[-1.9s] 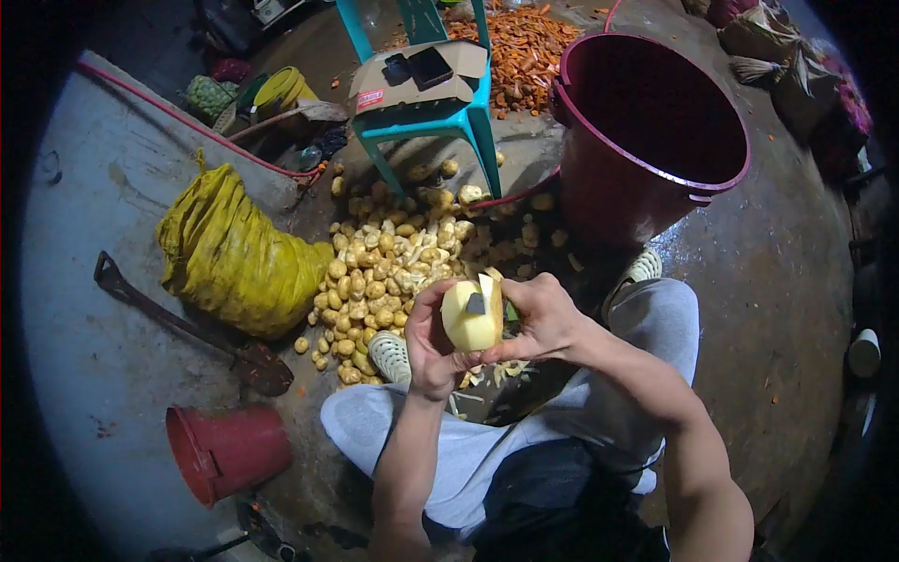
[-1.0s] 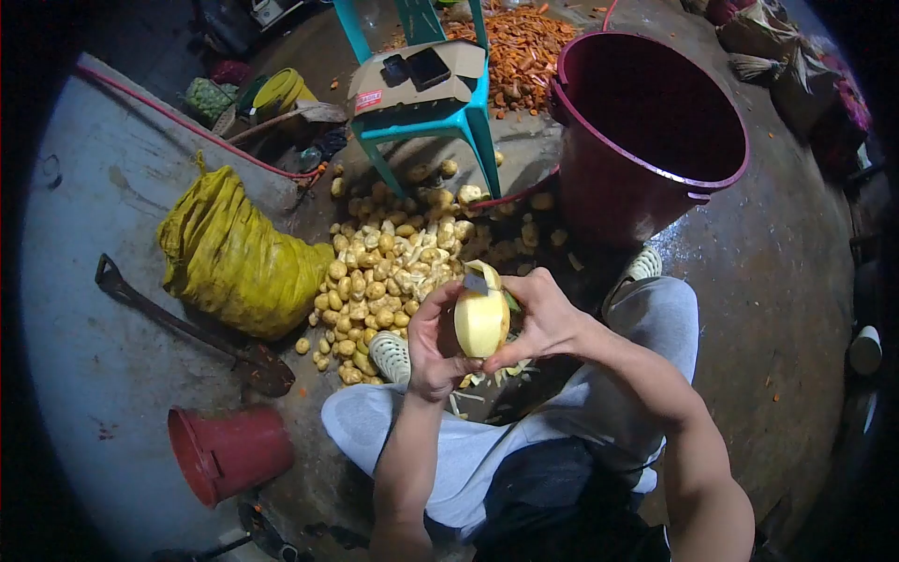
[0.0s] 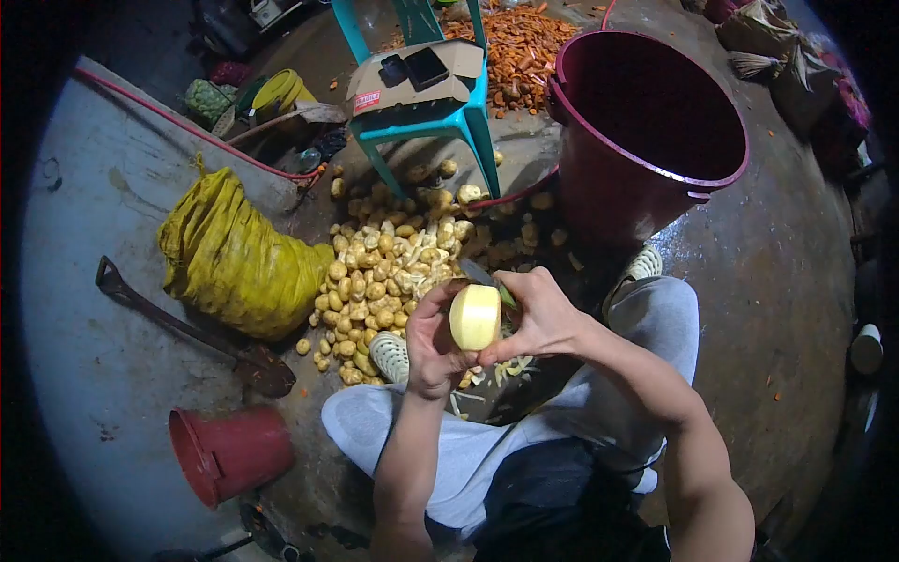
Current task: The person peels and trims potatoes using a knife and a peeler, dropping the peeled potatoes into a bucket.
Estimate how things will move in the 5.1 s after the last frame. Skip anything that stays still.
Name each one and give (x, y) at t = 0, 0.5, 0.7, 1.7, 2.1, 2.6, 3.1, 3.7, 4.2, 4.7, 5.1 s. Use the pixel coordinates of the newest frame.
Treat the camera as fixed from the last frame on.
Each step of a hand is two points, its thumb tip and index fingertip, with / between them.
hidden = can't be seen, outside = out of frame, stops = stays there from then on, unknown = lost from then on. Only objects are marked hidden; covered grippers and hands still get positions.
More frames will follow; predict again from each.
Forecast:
peeled potato: (475, 318) (460, 300) (469, 307) (469, 306) (477, 323) (469, 314) (470, 297) (475, 313) (477, 314) (402, 330) (402, 330)
knife with yellow-green handle: (494, 284) (484, 316) (495, 276) (498, 280) (495, 287) (491, 311) (501, 284) (498, 282) (501, 286) (504, 271) (533, 247)
left hand: (476, 358)/(459, 278) (474, 340)/(441, 275) (464, 342)/(450, 272) (467, 346)/(451, 272) (472, 365)/(465, 283) (480, 365)/(443, 283) (456, 326)/(444, 272) (474, 357)/(468, 279) (470, 361)/(454, 282) (459, 306)/(459, 285) (491, 366)/(484, 360)
right hand: (480, 363)/(498, 301) (471, 342)/(500, 302) (478, 345)/(501, 285) (481, 327)/(501, 292) (480, 369)/(505, 309) (475, 354)/(511, 313) (484, 313)/(495, 294) (480, 362)/(499, 298) (478, 355)/(509, 307) (482, 305)/(513, 289) (513, 268)/(538, 266)

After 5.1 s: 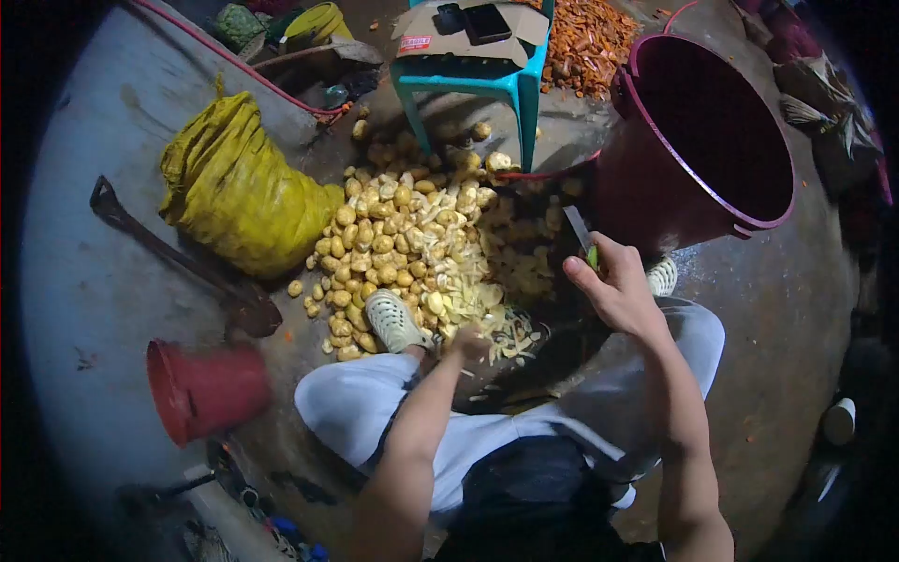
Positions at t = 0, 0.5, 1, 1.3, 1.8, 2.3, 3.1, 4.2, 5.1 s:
peeled potato: (437, 302) (437, 253) (510, 211) hidden hidden hidden (609, 124) (517, 314) (517, 337)
knife with yellow-green handle: (587, 244) (581, 239) (570, 246) (667, 218) (661, 238) (637, 236) (634, 234) (542, 268) (529, 286)
left hand: (491, 346)/(484, 338) (452, 296)/(435, 291) (461, 237)/(467, 238) (519, 252)/(513, 250) (536, 207)/(533, 195) (542, 211)/(541, 195) (540, 187)/(552, 191) (474, 270)/(503, 272) (483, 278)/(505, 280)
right hand: (564, 263)/(585, 264) (563, 254)/(595, 255) (557, 267)/(588, 257) (652, 233)/(677, 239) (657, 246)/(674, 246) (635, 246)/(653, 241) (631, 249)/(649, 241) (534, 281)/(515, 284) (496, 362)/(527, 296)

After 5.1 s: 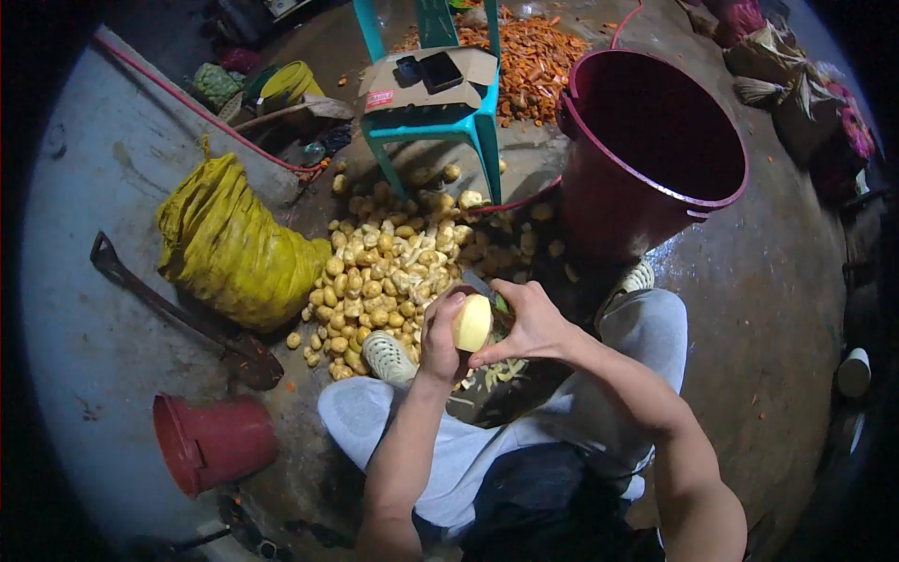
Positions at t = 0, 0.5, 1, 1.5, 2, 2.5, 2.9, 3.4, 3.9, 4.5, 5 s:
peeled potato: (472, 323) (466, 319) (464, 300) (488, 297) (491, 304) (486, 300) (481, 307) (481, 302) (461, 287) (448, 295) (438, 296)
knife with yellow-green handle: (494, 296) (488, 316) (500, 293) (514, 278) (514, 288) (514, 279) (518, 289) (512, 295) (518, 272) (518, 258) (542, 278)
left hand: (453, 294)/(474, 295) (443, 295)/(466, 291) (429, 288)/(450, 273) (456, 298)/(468, 279) (462, 302)/(475, 289) (471, 316)/(467, 288) (472, 320)/(476, 280) (473, 319)/(472, 282) (436, 292)/(450, 258) (418, 303)/(455, 271) (417, 306)/(434, 275)
right hand: (474, 364)/(495, 306) (470, 359)/(507, 318) (478, 325)/(492, 290) (489, 323)/(502, 278) (490, 334)/(502, 290) (495, 297)/(518, 293) (497, 329)/(522, 295) (493, 316)/(522, 299) (521, 257)/(527, 301) (498, 262)/(504, 275) (521, 269)/(527, 261)

